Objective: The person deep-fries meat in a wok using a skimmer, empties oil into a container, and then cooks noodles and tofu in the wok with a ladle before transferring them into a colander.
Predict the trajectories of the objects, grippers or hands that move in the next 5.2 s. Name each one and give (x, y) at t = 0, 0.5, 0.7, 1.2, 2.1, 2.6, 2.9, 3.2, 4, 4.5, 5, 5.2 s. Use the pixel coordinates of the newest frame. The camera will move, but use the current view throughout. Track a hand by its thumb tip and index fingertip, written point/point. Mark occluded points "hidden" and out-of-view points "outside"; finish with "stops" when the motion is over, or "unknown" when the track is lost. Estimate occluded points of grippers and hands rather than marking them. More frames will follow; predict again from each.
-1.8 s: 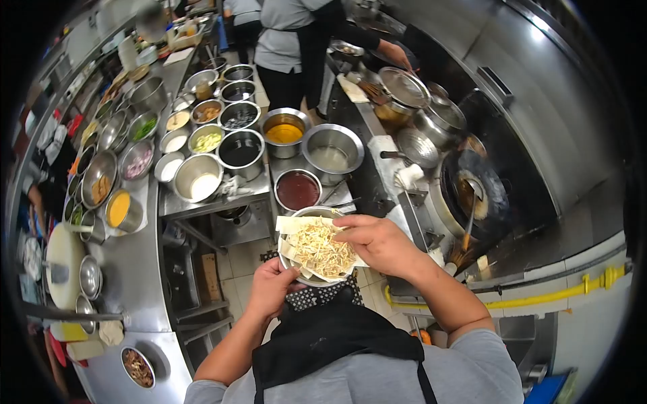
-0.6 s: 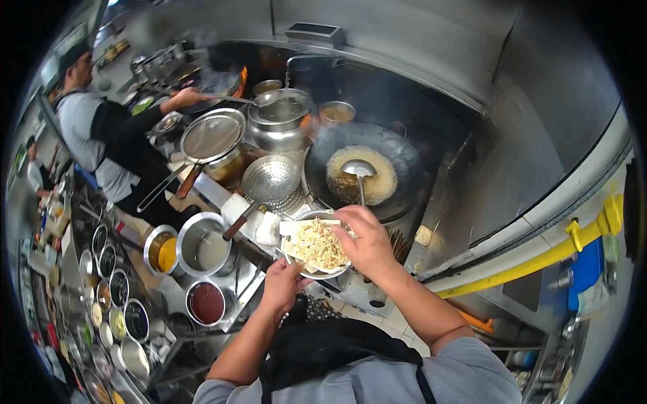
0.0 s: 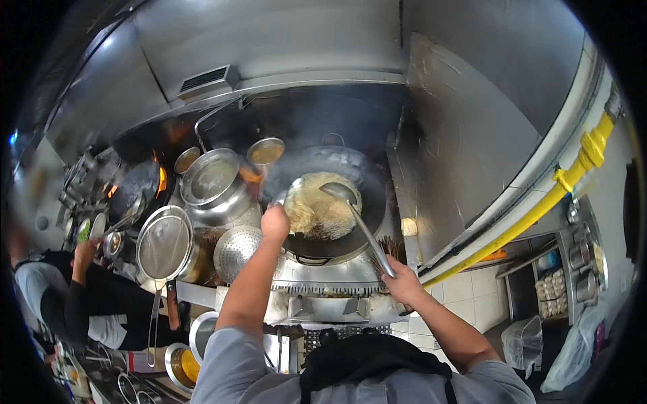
small steel bowl: (280, 205) (270, 181) (259, 196) (243, 262) (263, 323) (275, 390) outside outside hidden hidden hidden hidden
long steel ladle with wooden handle: (363, 227) (354, 219) (348, 222) (353, 227) (350, 224) (354, 230) (338, 220) (333, 226) (341, 277) (338, 244) stops
pale noodles and tofu strips: (300, 214) (332, 214) (332, 214) (332, 214) (318, 215) stops
left hand: (279, 211)/(277, 211) (266, 187)/(262, 191) (249, 209)/(247, 216) (231, 281)/(233, 288) (255, 349)/(259, 353) outside outside outside unknown
right hand: (386, 276)/(390, 255) (396, 268)/(394, 250) (384, 261)/(382, 247) (388, 265)/(384, 247) (379, 260)/(373, 253) (393, 261)/(386, 249) (370, 252)/(367, 233) (358, 286)/(364, 258) (362, 334)/(358, 312) (357, 272)/(364, 256) (377, 324)/(373, 311) (394, 348)/(392, 342)

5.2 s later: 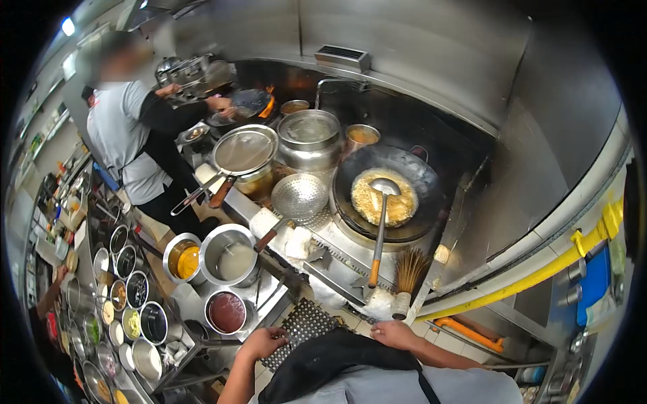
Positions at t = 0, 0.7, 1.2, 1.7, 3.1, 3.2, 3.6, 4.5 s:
long steel ladle with wooden handle: (381, 226) (381, 226) (381, 226) (381, 226) (381, 226) (381, 226) (381, 226) (398, 217)
left hand: (287, 341)/(283, 334) outside/(186, 402) outside outside outside outside outside (248, 355)/(239, 346)
right hand: (373, 333)/(374, 330) (370, 377)/(379, 378) (358, 384)/(366, 385) (356, 390)/(364, 394) (356, 387)/(366, 391) (354, 387)/(364, 391) (358, 384)/(366, 388) (400, 252)/(403, 243)

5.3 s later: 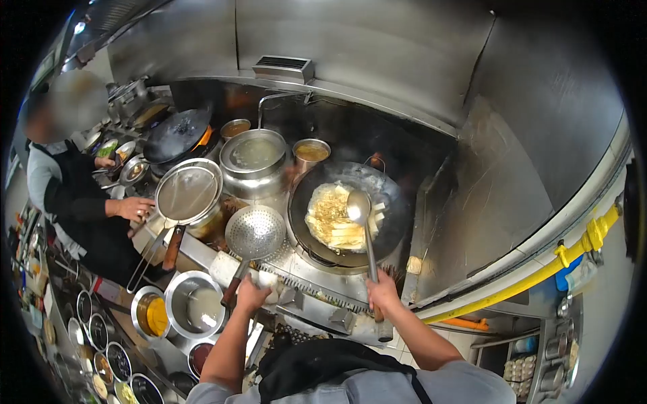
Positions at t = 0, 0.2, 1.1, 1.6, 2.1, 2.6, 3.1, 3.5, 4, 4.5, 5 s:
long steel ladle with wooden handle: (368, 242) (350, 235) (361, 260) (370, 249) (368, 248) (364, 267) (369, 241) (356, 253) (362, 240) (370, 241) (374, 213)
white folded cloth: (266, 285) (270, 283) (253, 317) (246, 311) (243, 301) (230, 301) (238, 312) (237, 309) (247, 306) stops
left hand: (271, 291)/(251, 276) (275, 293)/(260, 278) (249, 317)/(266, 299) (246, 312)/(255, 297) (240, 305)/(252, 292) (231, 305)/(241, 292) (241, 319)/(249, 305) (240, 317)/(250, 302) (249, 314)/(258, 296) stops
right hand: (366, 281)/(366, 273) (358, 273)/(361, 262) (377, 285)/(375, 282) (391, 302)/(392, 281) (398, 301)/(398, 279) (395, 314)/(394, 290) (376, 274)/(379, 261) (367, 281)/(364, 276) (374, 294)/(379, 273) (381, 292)/(387, 271) (378, 249)/(386, 234)

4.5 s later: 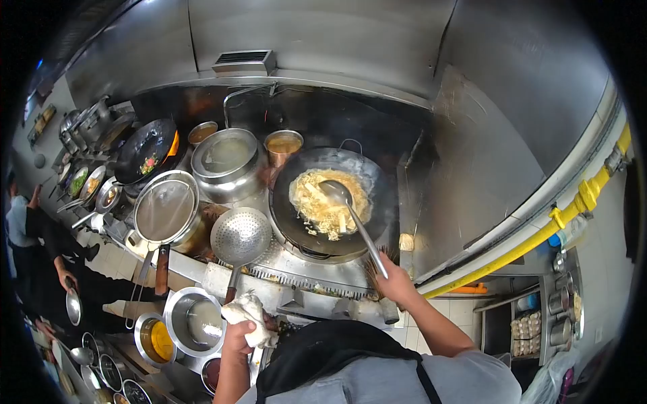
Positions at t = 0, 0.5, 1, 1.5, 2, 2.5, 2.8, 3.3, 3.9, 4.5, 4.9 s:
long steel ladle with wooden handle: (361, 227) (361, 198) (368, 232) (356, 229) (362, 214) (348, 252) (356, 232) (373, 255) (353, 238) (371, 232) (389, 223)
white folded cloth: (249, 318) (247, 316) (248, 312) (253, 310) (248, 316) (245, 312) (249, 311) (252, 313) (245, 323) (255, 307) (302, 254)
left hand: (252, 326)/(258, 308) (250, 323)/(257, 306) (252, 319)/(259, 303) (254, 315)/(263, 301) (248, 322)/(259, 309) (246, 318)/(256, 304) (252, 318)/(262, 304) (252, 317)/(265, 307) (243, 327)/(257, 318) (252, 299)/(265, 297) (305, 245)/(313, 249)
right hand: (380, 277)/(383, 255) (370, 234)/(375, 217) (412, 275)/(401, 253) (380, 271)/(381, 250) (367, 252)/(372, 235) (376, 271)/(366, 273) (375, 262)/(368, 256) (415, 296)/(408, 270) (363, 278)/(362, 264) (382, 279)/(387, 259) (397, 283)/(408, 262)

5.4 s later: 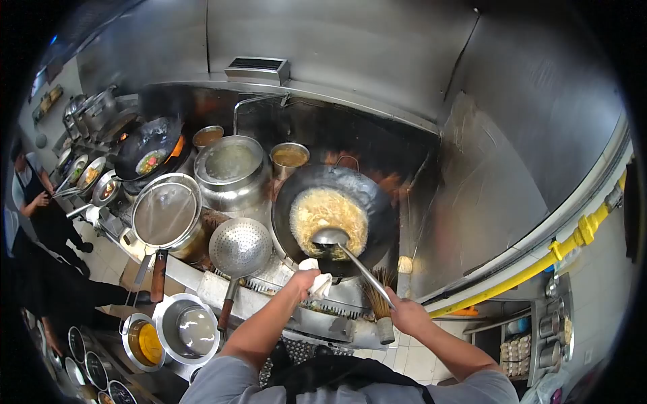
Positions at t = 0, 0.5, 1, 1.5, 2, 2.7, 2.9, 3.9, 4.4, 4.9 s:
long steel ladle with wooden handle: (361, 267) (369, 227) (363, 274) (388, 257) (376, 266) (377, 194) (365, 196) (264, 202) (201, 171) (293, 143)
large black wok: (334, 220) (332, 226) (336, 228) (336, 230) (336, 227) (333, 236) (327, 243) (276, 266) (248, 257) (298, 244)
white folded cloth: (317, 279) (317, 287) (318, 287) (320, 285) (323, 284) (322, 305) (325, 317) (286, 339) (256, 346) (292, 313)
pale noodles and tofu strips: (328, 219) (326, 232) (329, 233) (332, 224) (326, 228) (331, 228) (321, 245) (253, 249) (236, 248) (236, 248)
left hand: (319, 273)/(324, 277) (318, 278)/(325, 279) (321, 274)/(329, 278) (323, 276)/(331, 280) (324, 274)/(332, 277) (321, 295)/(329, 294) (320, 308)/(328, 306) (279, 325)/(288, 325) (253, 328)/(270, 332) (293, 307)/(298, 305)
right hand: (395, 313)/(392, 289) (383, 267)/(387, 246) (392, 292)/(378, 293) (403, 290)/(402, 287) (390, 315)/(396, 294) (400, 249)/(402, 222) (391, 214)/(380, 199) (302, 195)/(297, 185) (240, 156)/(241, 142) (318, 167)/(326, 162)

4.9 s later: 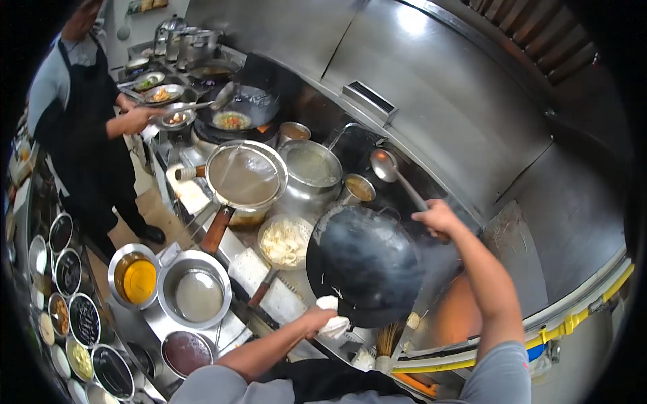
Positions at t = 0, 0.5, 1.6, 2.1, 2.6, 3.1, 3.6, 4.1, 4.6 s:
long steel ladle with wooden handle: (407, 187) (335, 189) (465, 298) (456, 256) (406, 212) (418, 179) (405, 183) (333, 187) (344, 238)
large black wok: (364, 265) (380, 251) (397, 266) (397, 279) (372, 267) (372, 249) (385, 259) (389, 250) (395, 263)
white folded cloth: (332, 319) (351, 313) (361, 302) (350, 329) (332, 320) (316, 323) (359, 309) (360, 300) (276, 289)
left hand: (337, 315)/(339, 315) (356, 306)/(354, 312) (366, 297)/(371, 300) (353, 319)/(359, 321) (332, 308)/(342, 313) (322, 312)/(338, 323) (363, 304)/(367, 308) (368, 295)/(367, 301) (272, 274)/(283, 284)
right hand: (418, 214)/(423, 213) (343, 193)/(346, 198) (472, 320)/(473, 323) (462, 292)/(462, 282) (439, 230)/(432, 220) (468, 204)/(458, 190) (411, 210)/(411, 208) (340, 193)/(344, 197) (361, 255)/(354, 257)

